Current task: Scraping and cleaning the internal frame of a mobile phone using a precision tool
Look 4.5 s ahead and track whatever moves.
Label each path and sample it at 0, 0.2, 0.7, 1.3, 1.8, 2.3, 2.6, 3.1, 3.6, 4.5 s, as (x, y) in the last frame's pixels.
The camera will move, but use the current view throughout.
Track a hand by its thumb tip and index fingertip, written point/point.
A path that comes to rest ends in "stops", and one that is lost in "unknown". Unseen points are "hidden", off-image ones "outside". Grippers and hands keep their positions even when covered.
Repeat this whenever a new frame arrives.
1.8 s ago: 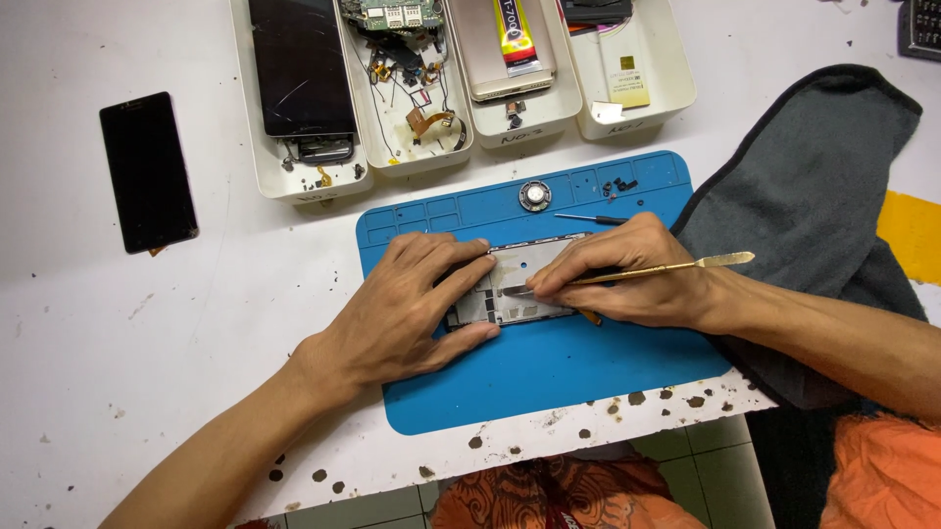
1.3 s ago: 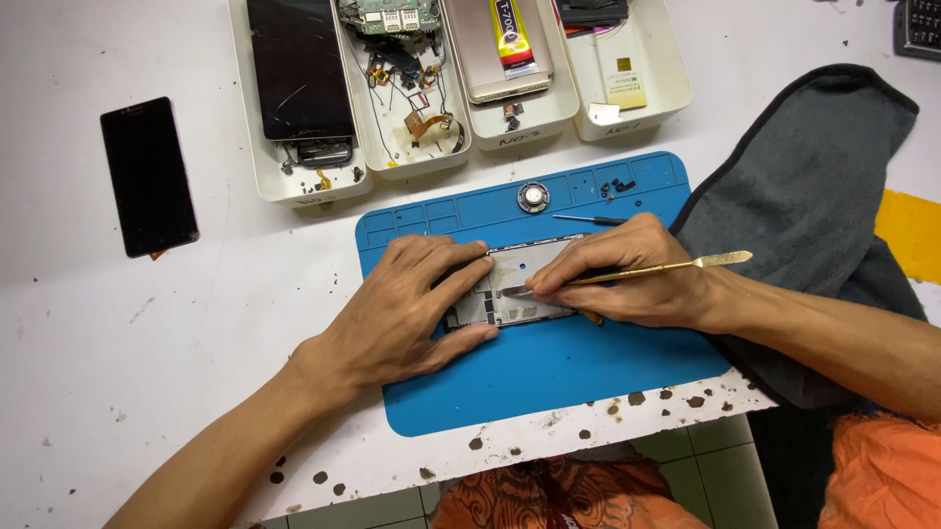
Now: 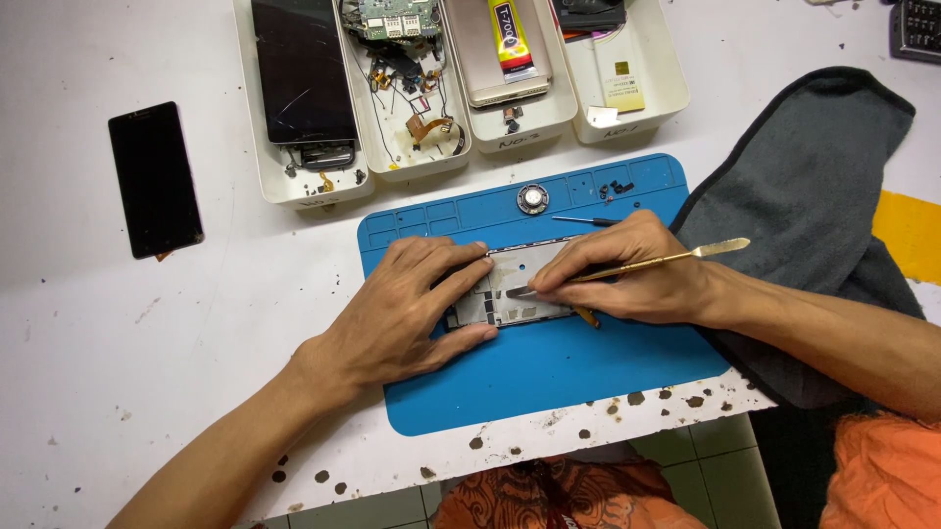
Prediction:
gold metal scraping spatula: (628, 269) (626, 273) (632, 266) (626, 274) (622, 275) (622, 266) (618, 276) (639, 237) (635, 236) (688, 185)
left hand: (495, 333)/(491, 264) (495, 333)/(491, 262) (495, 333)/(491, 262) (497, 332)/(490, 263) (497, 332)/(490, 263) (495, 334)/(491, 263) (496, 334)/(490, 263) (491, 318)/(493, 263) (492, 313)/(494, 263) (400, 243)/(393, 248)
right hand: (547, 300)/(535, 289) (545, 303)/(536, 292) (549, 295)/(540, 284) (545, 307)/(536, 294) (544, 306)/(533, 295) (544, 300)/(533, 284) (540, 308)/(528, 292) (550, 264)/(546, 250) (547, 262)/(542, 246) (592, 194)/(588, 177)

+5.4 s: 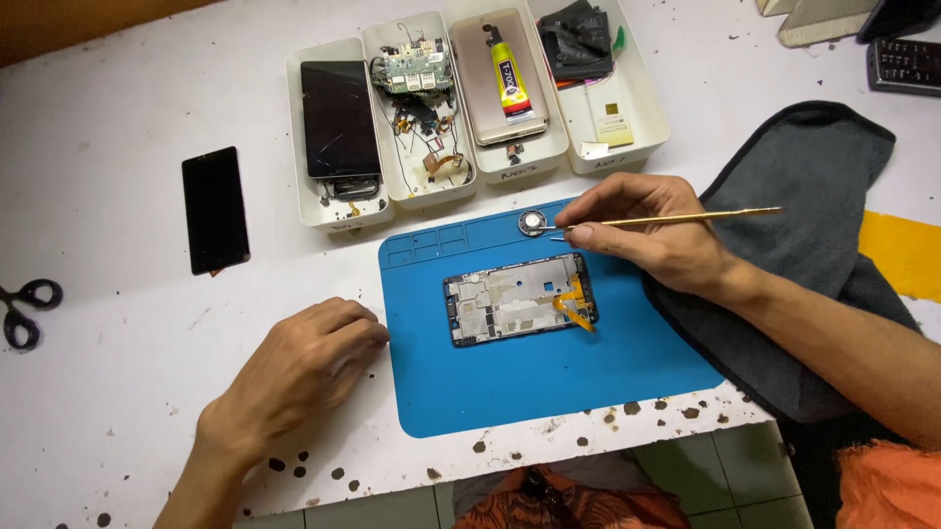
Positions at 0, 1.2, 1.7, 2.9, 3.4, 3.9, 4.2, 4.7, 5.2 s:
gold metal scraping spatula: (659, 220) (599, 275) (608, 287) (606, 289) (605, 291) (608, 284) (602, 285) (605, 287) (604, 294)
left hand: (375, 350)/(386, 338) (478, 334)/(486, 306) (480, 339)/(485, 307) stops
right hand: (574, 240)/(568, 218) (529, 298)/(523, 289) (534, 305)/(530, 302) (533, 304)/(531, 303) (533, 305)/(529, 304) (535, 302)/(533, 297) (533, 304)/(531, 299) (532, 305)/(530, 300) (533, 308)/(531, 307)

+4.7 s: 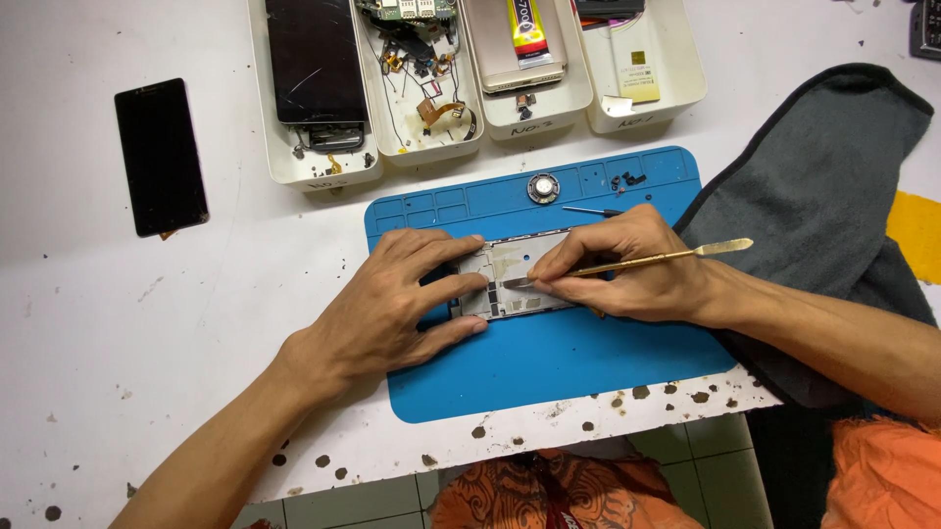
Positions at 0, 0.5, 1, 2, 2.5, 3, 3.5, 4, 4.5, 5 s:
gold metal scraping spatula: (628, 264) (626, 272) (633, 272) (627, 291) (630, 282) (632, 275) (633, 272) (627, 262) (646, 250) (683, 217)
left hand: (484, 318)/(489, 282) (486, 318)/(491, 282) (484, 318)/(489, 284) (484, 318)/(489, 282) (484, 319)/(489, 283) (484, 319)/(489, 283) (484, 320)/(489, 284) (485, 321)/(490, 281) (513, 284)/(519, 282) (403, 281)/(385, 302)
right hand: (543, 282)/(542, 276) (545, 285)/(543, 284) (543, 283)/(544, 277) (542, 290)/(545, 296) (543, 287)/(547, 289) (546, 284)/(547, 283) (546, 282)/(548, 279) (542, 280)/(541, 274) (552, 287)/(559, 271) (584, 245)/(592, 233)

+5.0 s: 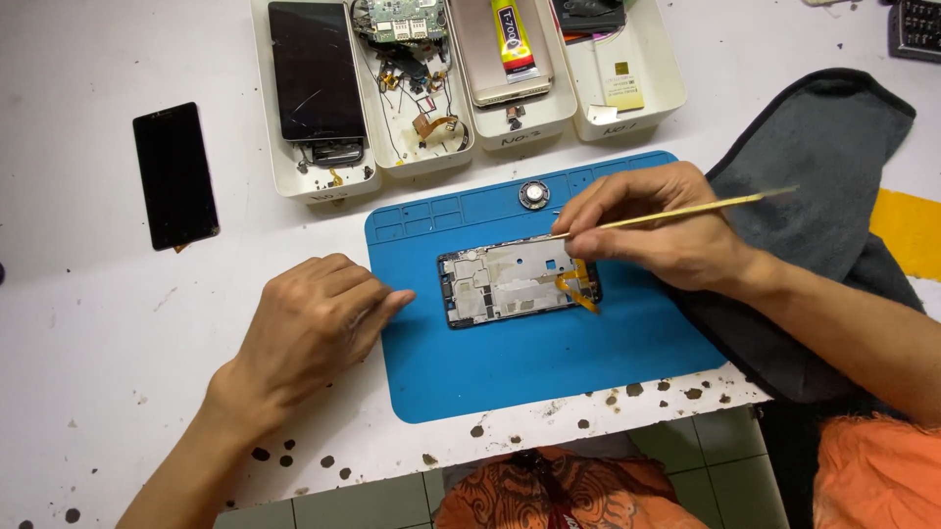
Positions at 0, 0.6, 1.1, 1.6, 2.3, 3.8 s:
gold metal scraping spatula: (662, 216) (631, 263) (620, 250) (619, 267) stops
left hand: (400, 284)/(384, 305) (478, 326)/(477, 262) (481, 320)/(490, 289) (482, 326)/(476, 257) stops
right hand: (570, 245)/(577, 234) (540, 292)/(526, 283) (529, 274)/(522, 262) (523, 290)/(531, 283) stops

